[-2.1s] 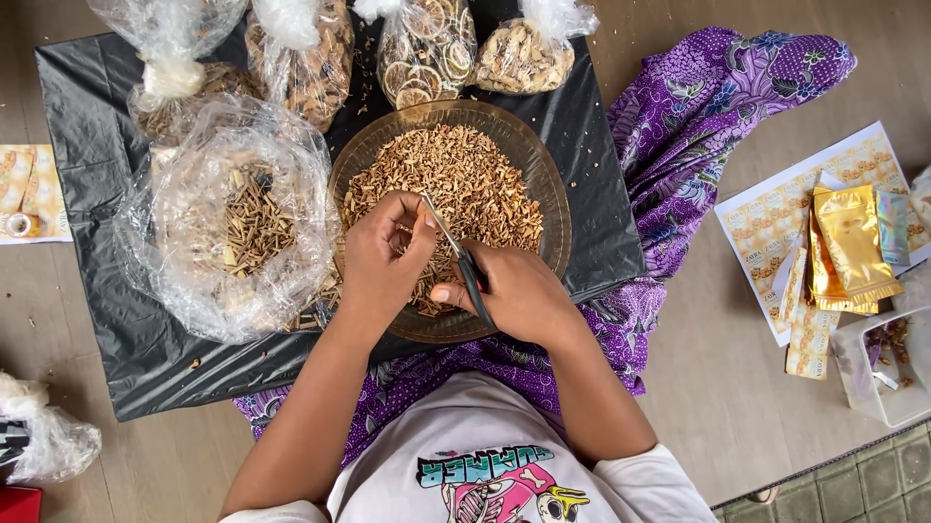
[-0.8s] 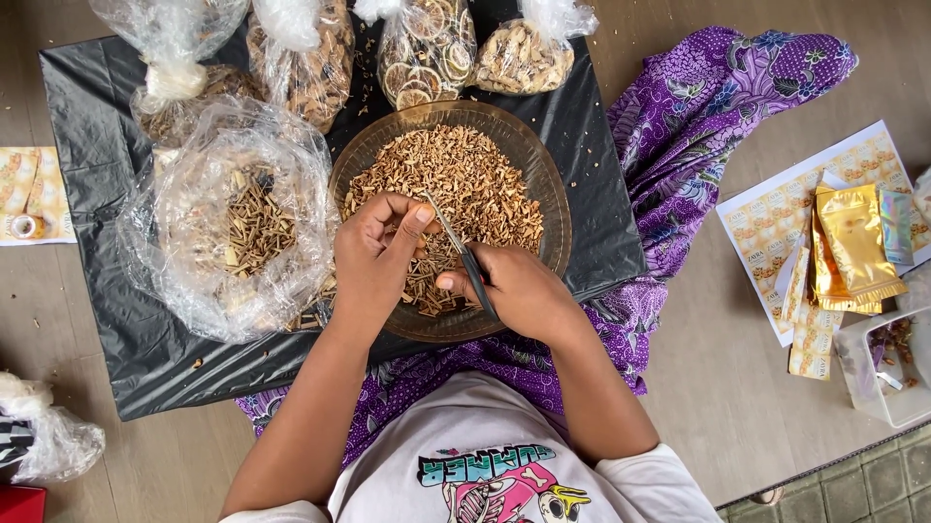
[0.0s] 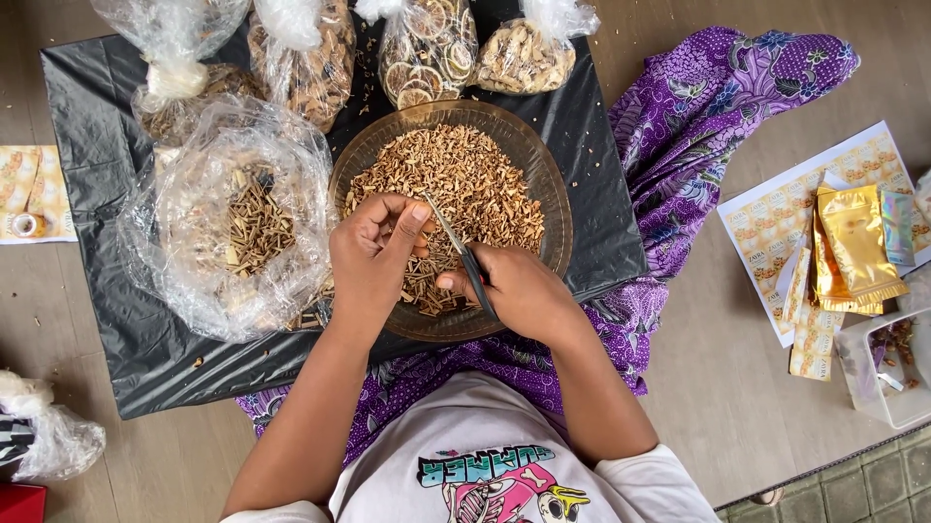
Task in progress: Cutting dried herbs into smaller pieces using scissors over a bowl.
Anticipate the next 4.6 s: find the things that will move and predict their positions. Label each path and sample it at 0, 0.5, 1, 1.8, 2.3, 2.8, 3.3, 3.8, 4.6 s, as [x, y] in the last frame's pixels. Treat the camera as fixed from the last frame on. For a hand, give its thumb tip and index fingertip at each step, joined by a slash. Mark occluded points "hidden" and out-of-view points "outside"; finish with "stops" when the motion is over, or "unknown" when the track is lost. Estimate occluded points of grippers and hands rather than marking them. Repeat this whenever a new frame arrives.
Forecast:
black and red scissors: [464, 254] [463, 253] [462, 254] [473, 250] [510, 232] stops
left hand: [421, 207]/[427, 216] [418, 204]/[425, 215] [419, 206]/[423, 215] [418, 214]/[429, 201] [414, 275]/[453, 269] [419, 290]/[452, 273] [418, 274]/[448, 271] [439, 264]/[453, 263] [470, 280]/[459, 273]
right hand: [446, 277]/[472, 294] [443, 279]/[471, 293] [441, 284]/[471, 295] [441, 276]/[471, 249] [470, 246]/[483, 237] stops

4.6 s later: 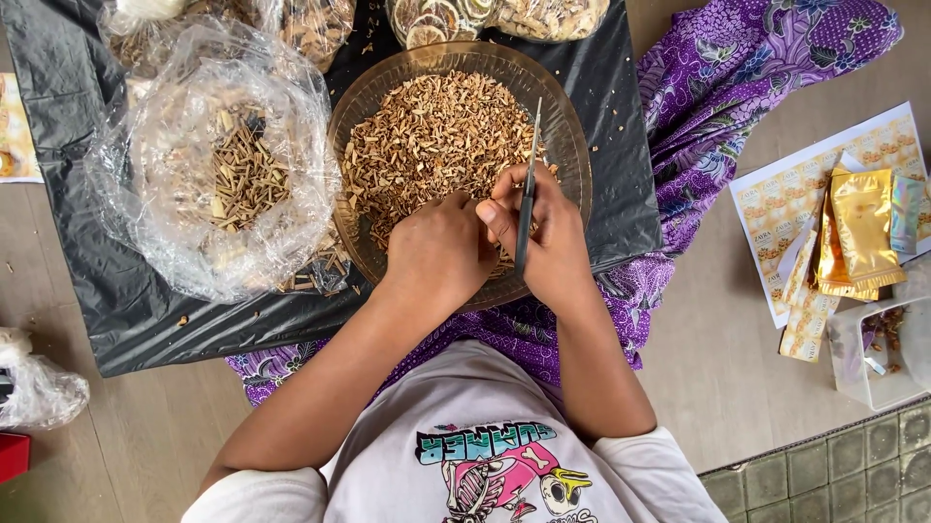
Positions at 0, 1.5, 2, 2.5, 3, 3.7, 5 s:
black and red scissors: [528, 192] [539, 191] [535, 193] [517, 184] [519, 191] [507, 192] [518, 195]
small dried herb stalk: hidden hidden hidden [466, 184] [467, 194] [464, 198] [460, 205]
left hand: [476, 242]/[465, 234] [460, 238]/[476, 241] [462, 240]/[471, 228] [450, 191]/[455, 190] [456, 202]/[463, 201] [451, 203]/[454, 207] [448, 196]/[463, 210]
right hand: [484, 204]/[497, 195] [494, 197]/[497, 182] [490, 200]/[493, 186] [475, 193]/[471, 177] [477, 195]/[475, 188] [476, 198]/[472, 194] [467, 214]/[471, 202]

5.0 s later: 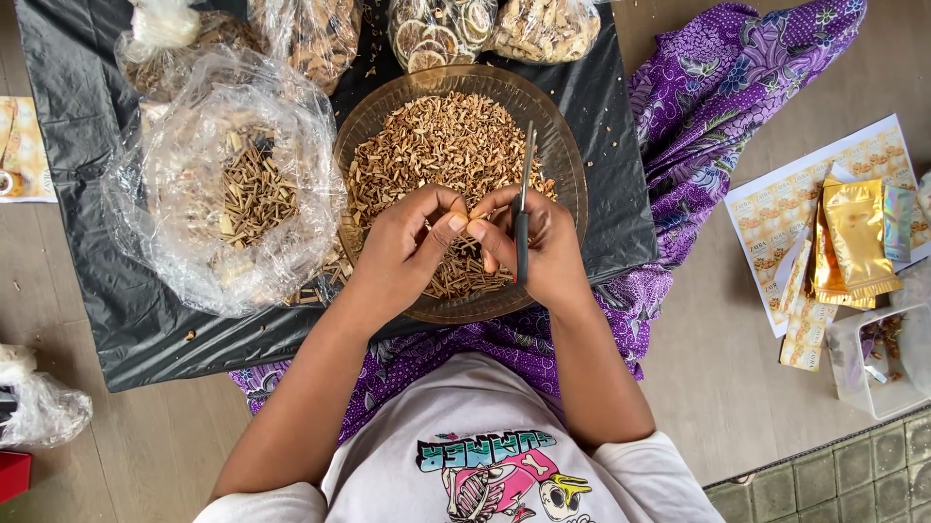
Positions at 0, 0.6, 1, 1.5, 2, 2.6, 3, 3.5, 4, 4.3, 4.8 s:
black and red scissors: [522, 209] [517, 206] [510, 218] [526, 210] [509, 221] [528, 205] [514, 218] [524, 201] [480, 238] stops
small dried herb stalk: [467, 219] [468, 221] [462, 224] [470, 216] [465, 218] [474, 214] [463, 216] [468, 215] [441, 188] [447, 199] [445, 198]
left hand: [456, 211]/[470, 225] [454, 216]/[462, 226] [450, 208]/[458, 221] [459, 217]/[467, 219] [452, 214]/[458, 225] [461, 221]/[466, 220] [445, 218]/[455, 223] [456, 219]/[462, 219] [426, 196]/[431, 199] [443, 209]/[444, 215] [438, 204]/[441, 209]
right hand: [473, 228]/[477, 216] [472, 228]/[476, 216] [468, 236]/[470, 224] [478, 223]/[480, 214] [470, 228]/[472, 216] [484, 215]/[483, 214] [475, 221]/[475, 212] [480, 217]/[481, 211] [446, 272]/[475, 244] [445, 278]/[473, 254] [450, 274]/[472, 272]

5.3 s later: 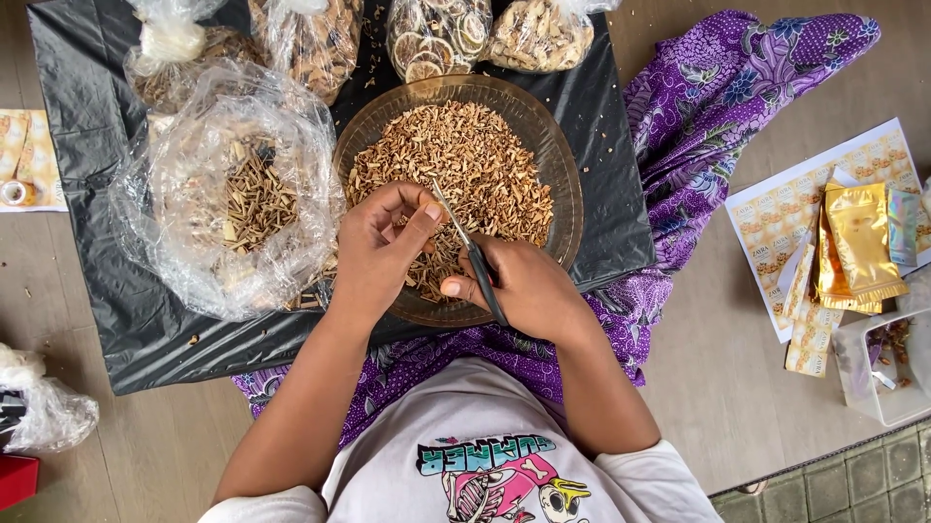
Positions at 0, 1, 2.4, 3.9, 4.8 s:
black and red scissors: [471, 247] [473, 249] [470, 249] [607, 205] [602, 206]
left hand: [434, 212]/[437, 217] [430, 205]/[432, 206] [429, 205]/[428, 212] [494, 198]/[523, 177] [396, 199]/[425, 192]
right hand: [444, 281]/[469, 279] [448, 272]/[473, 281] [451, 274]/[477, 286] [566, 210]/[554, 221] [562, 209]/[552, 219]

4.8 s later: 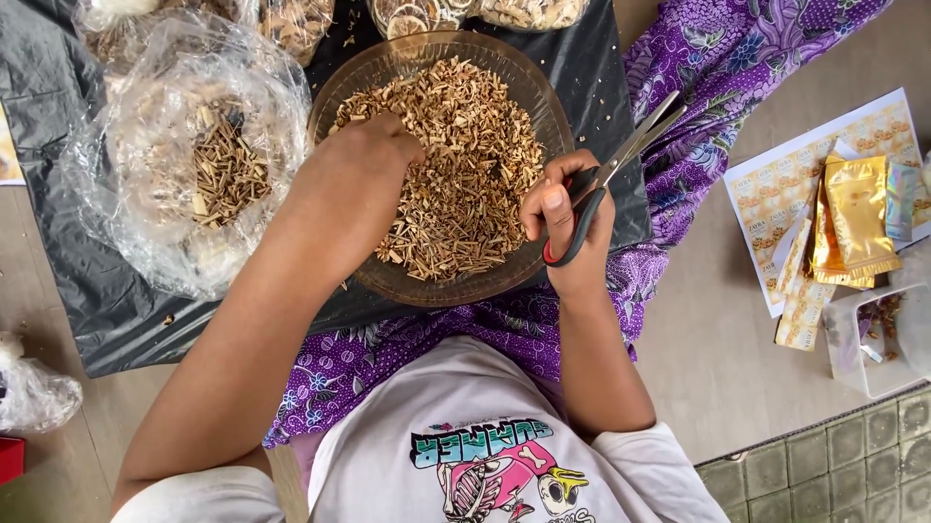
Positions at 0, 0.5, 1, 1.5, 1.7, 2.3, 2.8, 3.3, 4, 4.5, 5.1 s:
black and red scissors: [598, 180] [590, 177] [586, 177] [586, 178] [584, 178] [585, 178] [576, 152] [607, 155] [601, 154] [518, 177] [534, 187]
left hand: [376, 172]/[408, 165] [428, 217]/[460, 222] [400, 224]/[438, 221] [400, 233]/[434, 229] [410, 236]/[446, 232] [427, 229]/[463, 222] [489, 226]/[504, 219] [514, 206]/[516, 205] [479, 192]/[499, 177] [456, 175]/[451, 133] [463, 195]/[474, 190]
right hand: [555, 183]/[544, 194] [545, 183]/[541, 195] [541, 182]/[538, 193] [539, 184]/[536, 195] [538, 183]/[535, 196] [538, 185]/[537, 196] [522, 166]/[525, 171] [557, 161]/[551, 165] [548, 161]/[543, 164] [476, 193]/[478, 184] [486, 201]/[484, 195]

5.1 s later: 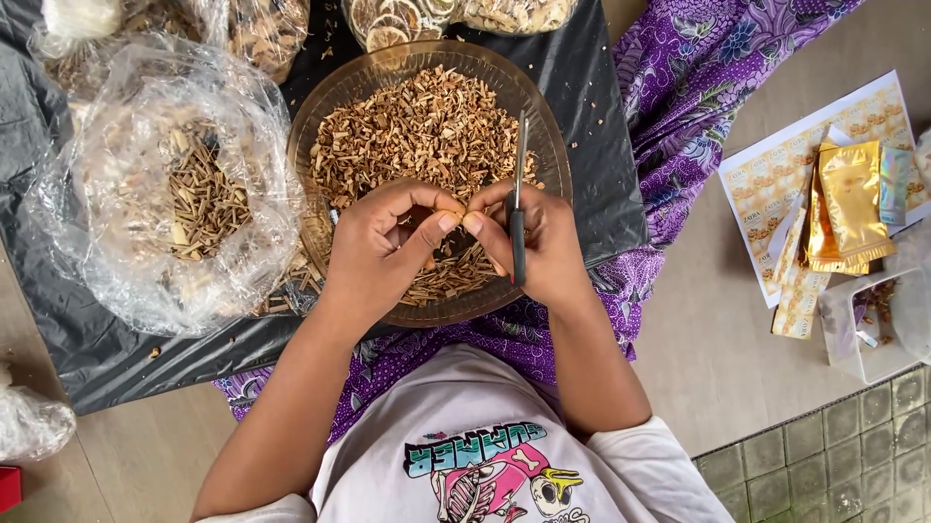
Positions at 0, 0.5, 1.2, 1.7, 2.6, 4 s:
black and red scissors: [518, 205] [527, 200] [495, 198] [450, 221] stops
small dried herb stalk: [461, 216] [465, 218] [430, 192] [416, 184] [403, 177] [402, 176]
left hand: [448, 216]/[458, 211] [453, 230]/[454, 225] [418, 195]/[425, 199] [408, 185]/[415, 190] [400, 181]/[402, 188] [400, 179]/[399, 187]
right hand: [472, 220]/[469, 214] [478, 217]/[472, 217] [451, 220]/[456, 206] [416, 261]/[445, 243] [427, 255]/[450, 264] [428, 257]/[450, 267]

